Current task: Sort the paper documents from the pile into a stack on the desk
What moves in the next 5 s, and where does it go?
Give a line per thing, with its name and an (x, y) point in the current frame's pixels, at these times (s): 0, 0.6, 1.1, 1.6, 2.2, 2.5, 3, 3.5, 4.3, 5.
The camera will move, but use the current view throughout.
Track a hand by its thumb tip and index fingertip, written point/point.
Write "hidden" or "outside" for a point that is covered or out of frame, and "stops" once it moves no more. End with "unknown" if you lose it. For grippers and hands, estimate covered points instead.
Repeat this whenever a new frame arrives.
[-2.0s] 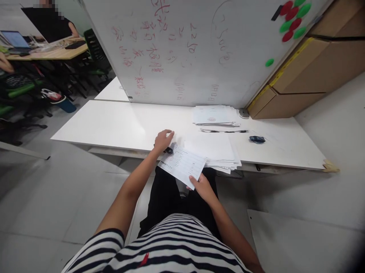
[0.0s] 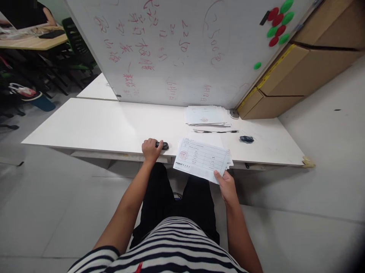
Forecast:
pale blue stamped form with table: (201, 160) (202, 144) (199, 144) stops
white sheets with dense text: hidden hidden hidden hidden (198, 116) (201, 110) (225, 126) (199, 142) (202, 149) (186, 160)
left hand: (161, 141)/(158, 144) (160, 142)/(158, 146) (160, 143)/(159, 146) (160, 143)/(159, 146) (159, 143)/(158, 146) (159, 143)/(158, 146) (165, 142)/(161, 137) (179, 149)/(180, 145) (181, 152)/(182, 142) (159, 150)/(158, 145)
right hand: (215, 171)/(214, 165) (220, 150)/(224, 141) (199, 125)/(199, 118) (202, 124)/(203, 123) (202, 123)/(202, 121) (205, 114)/(205, 117) (239, 145)/(230, 138) (226, 158)/(223, 152) (217, 158)/(214, 159) (201, 167)/(199, 163)

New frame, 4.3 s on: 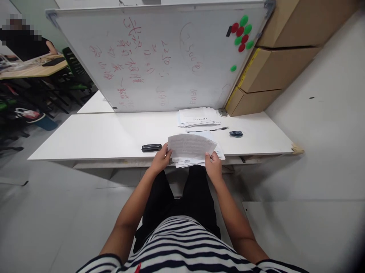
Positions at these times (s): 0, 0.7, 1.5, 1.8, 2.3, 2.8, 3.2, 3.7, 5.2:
white sheets with dense text: (192, 146) (178, 159) (172, 163) (172, 163) (171, 164) (191, 151) (191, 156) (194, 144) (191, 148)
left hand: (172, 151)/(173, 142) (153, 153)/(152, 148) (154, 150)/(154, 145) (162, 137)/(161, 136) (146, 135)/(150, 135) (143, 140)/(146, 145) (141, 140)/(145, 145) stops
right hand: (206, 153)/(205, 154) (192, 163)/(191, 160) (184, 168)/(183, 165) (183, 169)/(182, 165) (183, 169)/(181, 165) (207, 156)/(205, 153) (207, 162)/(205, 159) (209, 148)/(212, 143) (183, 122)/(187, 122)

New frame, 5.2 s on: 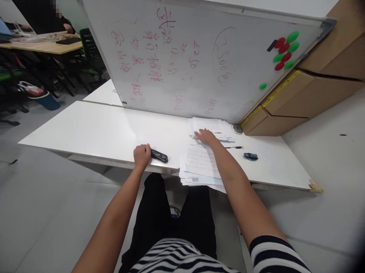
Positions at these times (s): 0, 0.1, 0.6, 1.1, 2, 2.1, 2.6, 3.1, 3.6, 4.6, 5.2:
pale blue stamped form with bold logo: (210, 126) (210, 126) (210, 126) (210, 127) (201, 167) (201, 167) (207, 164) (210, 153) (204, 157) (197, 168) (182, 176)
left hand: (148, 145)/(149, 152) (148, 145)/(149, 152) (147, 145)/(149, 152) (148, 145)/(150, 151) (173, 180)/(182, 170) (184, 184)/(187, 174) (186, 177)/(186, 181) (187, 163)/(183, 166) (190, 168)/(188, 157) (174, 168)/(169, 150) (160, 160)/(160, 154)
right hand: (196, 132)/(199, 132) (196, 132)/(200, 132) (195, 136)/(202, 133) (198, 131)/(201, 131) (232, 188)/(227, 177) (230, 189)/(225, 178) (234, 185)/(230, 179) (232, 176)/(231, 166) (219, 174)/(222, 168) (214, 185)/(213, 178) (199, 190)/(198, 181)

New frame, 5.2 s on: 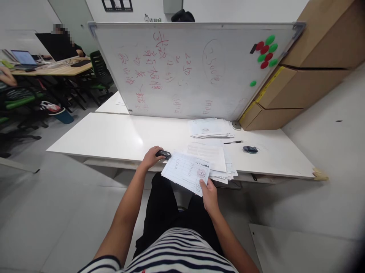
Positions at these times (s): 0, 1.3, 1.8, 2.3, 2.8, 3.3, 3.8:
black stapler: (163, 154) (163, 157) (155, 154) (165, 158) (168, 148) stops
pale blue stamped form with bold logo: (186, 171) (179, 174) (180, 174) (177, 176) (190, 166) (212, 154) (217, 163)
left hand: (164, 157)/(164, 152) (164, 161)/(165, 155) (176, 149)/(173, 144) (162, 149)/(164, 147) (168, 146)/(165, 145) (170, 152)/(166, 142) (169, 150)/(165, 145)
right hand: (200, 180)/(200, 174) (193, 180)/(192, 175) (191, 180)/(190, 175) (187, 186)/(186, 182) (199, 171)/(198, 169) (217, 165)/(218, 163) (217, 178)/(217, 174)

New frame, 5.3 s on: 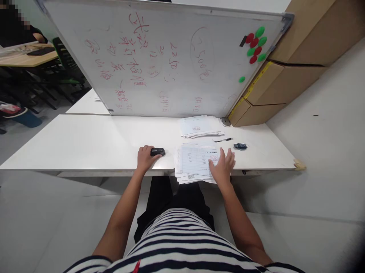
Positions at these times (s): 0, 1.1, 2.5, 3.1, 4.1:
black stapler: (156, 152) (157, 151) (156, 151) (148, 148) (148, 148)
pale blue sheets with red seal: (198, 126) (196, 126) (191, 125) (197, 138) (193, 159)
left hand: (160, 155)/(155, 149) (160, 154)/(155, 149) (160, 154)/(155, 149) (166, 154)/(165, 146) (180, 160)/(177, 154)
right hand: (211, 159)/(220, 148) (190, 137)/(194, 129) (196, 130)/(197, 130) (217, 151)/(213, 148) (207, 161)/(205, 156)

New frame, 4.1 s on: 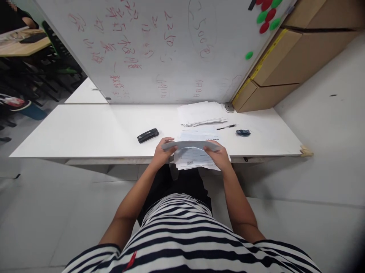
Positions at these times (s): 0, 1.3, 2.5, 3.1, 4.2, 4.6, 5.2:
black stapler: (148, 136) (148, 136) (150, 142) (151, 144) (149, 140) (148, 137) (147, 136)
pale blue sheets with red seal: (191, 145) (183, 148) (173, 161) (171, 162) (179, 156) (198, 150) (198, 145)
left hand: (177, 147)/(175, 140) (157, 139)/(155, 133) (154, 146)/(150, 142) (157, 139)/(154, 138) (151, 141)/(149, 139) (149, 139)/(146, 136) (149, 138)/(145, 135)
right hand: (205, 147)/(204, 142) (196, 153)/(196, 146) (186, 162)/(185, 159) (183, 164)/(182, 160) (190, 159)/(189, 155) (212, 154)/(211, 150) (209, 143)/(219, 128)

